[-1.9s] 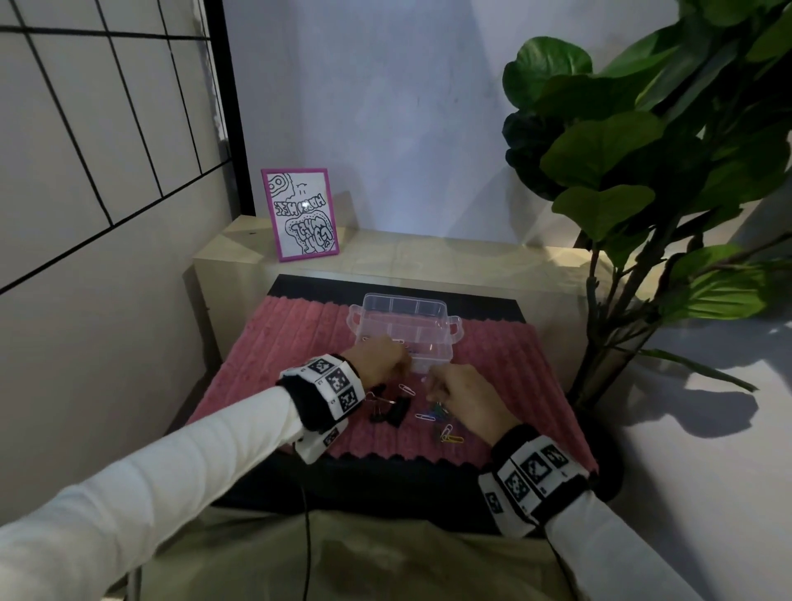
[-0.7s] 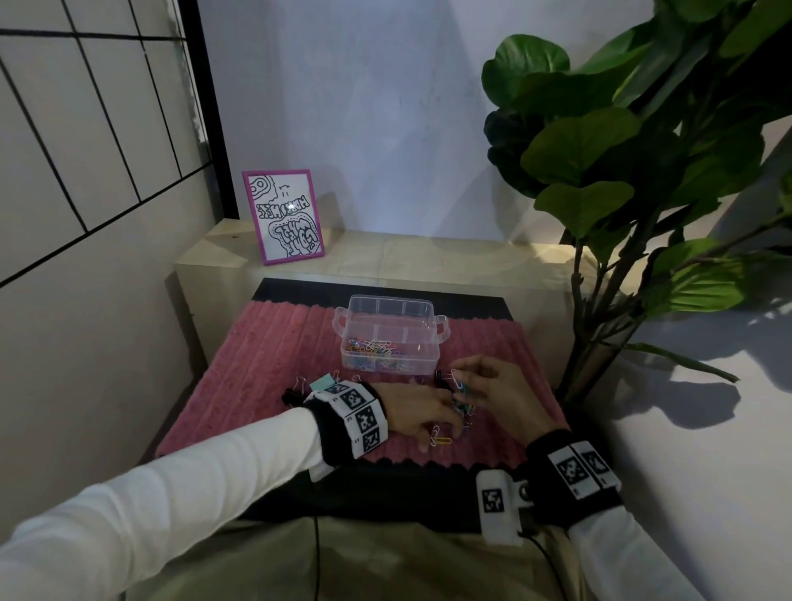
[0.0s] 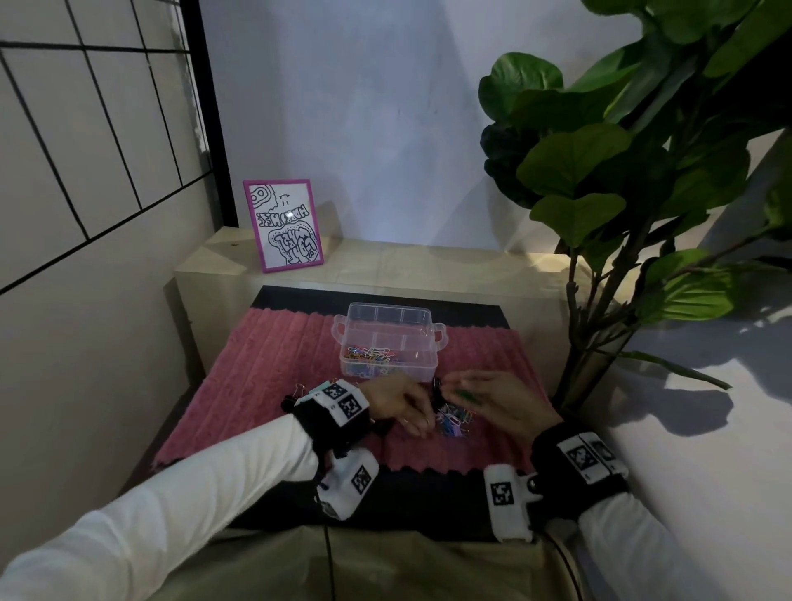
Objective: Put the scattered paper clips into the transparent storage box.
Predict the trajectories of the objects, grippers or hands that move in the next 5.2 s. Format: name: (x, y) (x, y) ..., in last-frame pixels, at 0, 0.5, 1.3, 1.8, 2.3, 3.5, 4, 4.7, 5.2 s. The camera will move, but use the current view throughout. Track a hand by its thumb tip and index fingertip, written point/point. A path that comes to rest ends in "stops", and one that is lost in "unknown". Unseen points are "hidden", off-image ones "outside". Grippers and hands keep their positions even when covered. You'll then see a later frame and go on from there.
bunch of colored paper clips: (392, 400) (346, 360) hidden hidden hidden hidden hidden hidden hidden
few pale paper clips: hidden hidden hidden hidden hidden (456, 381) (451, 387) (456, 392) (422, 343)
left hand: (423, 423)/(430, 422) (349, 351)/(362, 352) (371, 347)/(388, 350) (417, 359)/(429, 360) (413, 390)/(424, 386) (374, 352)/(380, 350) (402, 388)/(401, 382) (386, 342)/(402, 343) (358, 337)/(370, 333)
right hand: (461, 382)/(447, 378) (398, 333)/(388, 332) (433, 410)/(421, 402) (434, 417)/(418, 408) (442, 388)/(433, 382) (462, 380)/(460, 380) (454, 386)/(451, 386) (458, 388)/(454, 387) (422, 336)/(423, 335)

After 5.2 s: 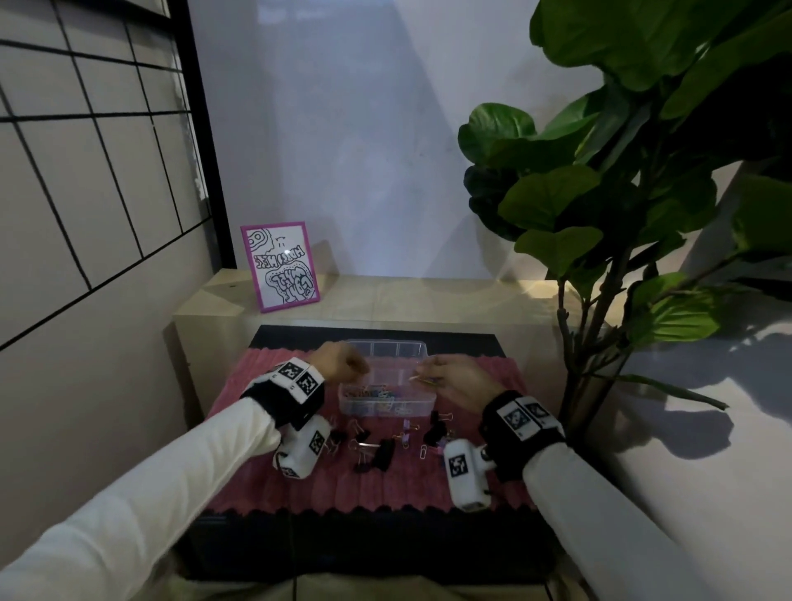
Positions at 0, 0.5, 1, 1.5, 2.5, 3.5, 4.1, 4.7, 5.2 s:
white paper clip: (423, 451) (423, 451) (419, 451) (414, 450) (407, 394) hidden hidden hidden hidden
left hand: (355, 373)/(367, 369) (379, 418)/(394, 417) (430, 466)/(425, 426) (406, 458)/(414, 444) (410, 408)/(413, 404) (371, 387)/(383, 385) (404, 427)/(418, 427) (441, 458)/(443, 441) (440, 445)/(452, 446)
right hand: (417, 370)/(418, 369) (433, 378)/(419, 375) (442, 465)/(452, 436) (468, 425)/(467, 426) (468, 425)/(456, 429) (469, 421)/(466, 423) (440, 373)/(440, 372) (471, 426)/(461, 419) (472, 431)/(469, 429)

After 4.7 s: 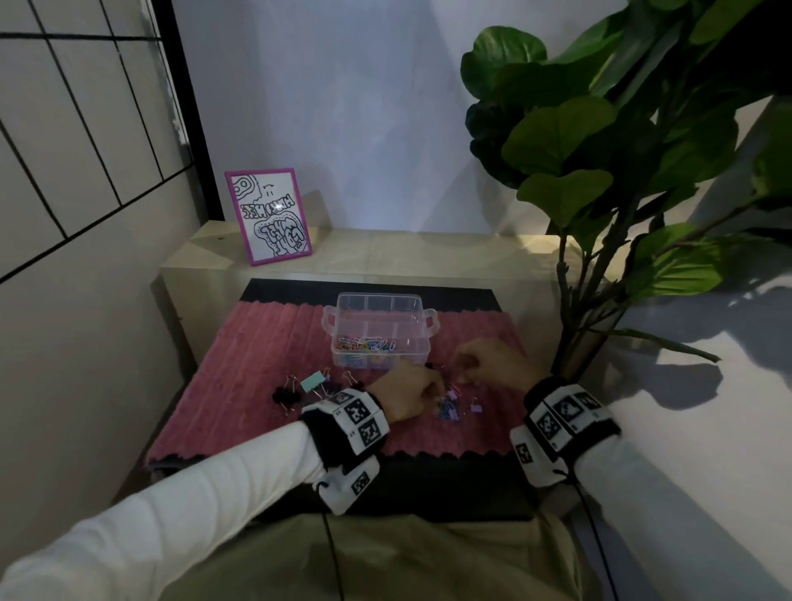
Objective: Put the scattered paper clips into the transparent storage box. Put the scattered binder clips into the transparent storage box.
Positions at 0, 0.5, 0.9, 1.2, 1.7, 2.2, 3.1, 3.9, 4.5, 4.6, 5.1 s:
bunch of blue paper clips: (445, 410) (445, 410) (455, 408) (455, 400) (398, 336) (380, 345) hidden hidden hidden hidden hidden
small handful of paper clips: hidden hidden hidden hidden hidden hidden hidden hidden hidden (226, 399) (236, 421)
left hand: (434, 407)/(437, 392) (434, 395)/(446, 397) (453, 405)/(463, 407) (448, 391)/(459, 394) (394, 341)/(402, 339) (345, 338)/(361, 332) (427, 377)/(426, 380) (273, 372)/(296, 366) (228, 383)/(242, 372) (219, 385)/(233, 368) (241, 398)/(267, 376)
right hand: (465, 378)/(455, 370) (466, 383)/(463, 380) (475, 380)/(476, 375) (478, 368)/(483, 364) (463, 381)/(462, 378) (438, 348)/(433, 346) (478, 388)/(470, 385) (453, 384)/(447, 378) (420, 407)/(420, 396) (371, 393)/(371, 393) (317, 392)/(302, 375)

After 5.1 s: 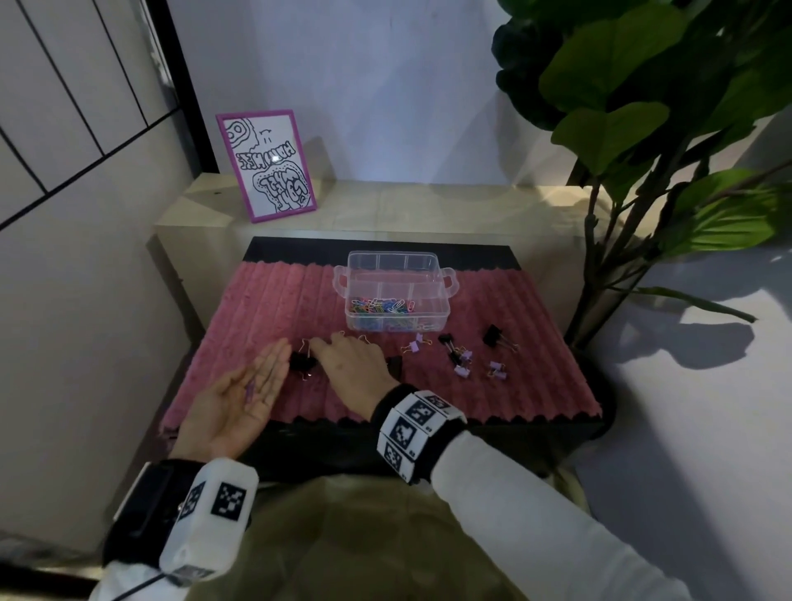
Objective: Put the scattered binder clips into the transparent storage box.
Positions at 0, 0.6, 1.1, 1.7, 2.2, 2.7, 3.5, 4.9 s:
black binder clip: (493, 336) (493, 336) (493, 336) (497, 356) (500, 374) (508, 350) (437, 347) hidden
large black binder clip: (395, 367) (395, 367) (395, 367) (395, 367) (395, 367) (395, 367) (395, 367) (401, 351)
small purple binder clip: (500, 374) (500, 374) (500, 374) hidden hidden (486, 340) hidden hidden
small handful of paper clips: (250, 390) (273, 397) (199, 408) (222, 395) (243, 393) (257, 393) hidden hidden
left hand: (254, 367)/(279, 343) (268, 372)/(292, 353) (185, 390)/(207, 356) (217, 374)/(245, 344) (238, 371)/(260, 342) (252, 373)/(273, 341) (323, 322)/(320, 323) (354, 362)/(380, 345)
right hand: (332, 358)/(315, 340) (284, 376)/(271, 370) (340, 358)/(325, 342) (449, 342)/(440, 317) (487, 390)/(481, 372) (488, 335)/(475, 331) (434, 354)/(422, 342) (399, 362)/(388, 335)

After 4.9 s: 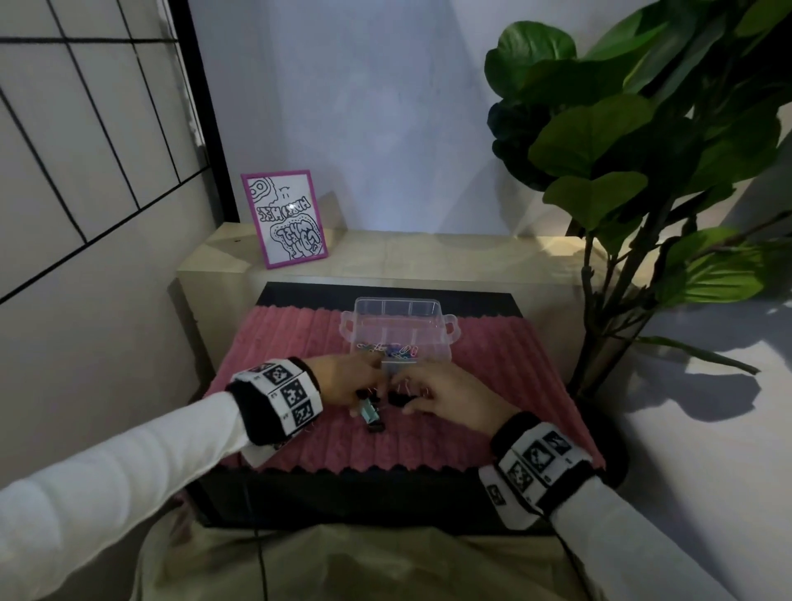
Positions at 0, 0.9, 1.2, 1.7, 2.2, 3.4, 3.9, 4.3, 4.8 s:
mint green binder clip: (369, 411) (317, 330) (309, 299) (375, 287) (393, 323) hidden hidden hidden hidden
black binder clip: hidden hidden hidden (438, 396) (468, 352) (392, 320) (392, 320) (392, 320) hidden
large black binder clip: (402, 397) (433, 406) (433, 406) (433, 406) (433, 406) (425, 386) (275, 309) (347, 293) (382, 315)
small purple binder clip: (463, 419) (463, 419) (463, 419) (463, 419) (463, 419) (463, 419) (463, 419) (472, 396) (480, 382)
left hand: (357, 407)/(383, 390) (312, 337)/(320, 347) (309, 306)/(305, 303) (373, 298)/(368, 289) (366, 313)/(375, 308) (429, 387)/(428, 387) (269, 311)/(273, 309) (350, 292)/(344, 283) (384, 304)/(384, 298)
right hand: (401, 408)/(390, 380) (412, 317)/(411, 311) (426, 400)/(417, 389) (433, 413)/(423, 391) (469, 346)/(469, 341) (480, 358)/(478, 354) (443, 413)/(433, 375) (462, 420)/(460, 401) (474, 380)/(473, 377)

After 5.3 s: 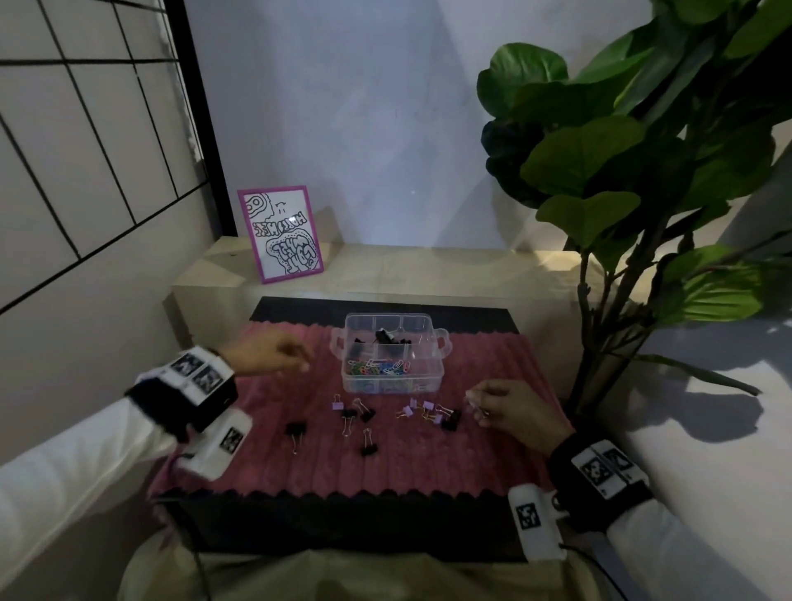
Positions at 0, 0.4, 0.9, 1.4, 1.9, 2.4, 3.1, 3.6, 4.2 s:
black binder clip: (296, 429) (296, 429) (292, 420) (315, 362) (335, 312) (370, 298) (381, 339) hidden hidden
small purple binder clip: (475, 399) (425, 324) hidden hidden hidden hidden hidden hidden hidden
purple and black binder clip pair: (450, 414) (450, 414) (450, 414) (463, 407) (475, 401) (461, 407) hidden hidden hidden
left hand: (308, 367)/(315, 363) (309, 459)/(319, 408) (303, 451)/(302, 431) (314, 352)/(319, 353) (334, 323)/(343, 318) (372, 309)/(376, 302) (368, 329)/(372, 318) (395, 403)/(404, 406) (403, 385)/(402, 377)
right hand: (467, 393)/(466, 400) (416, 318)/(414, 315) (429, 376)/(431, 377) (419, 425)/(424, 399) (473, 390)/(466, 390) (465, 387)/(444, 393) (433, 365)/(425, 359) (412, 328)/(409, 329) (435, 412)/(412, 393)

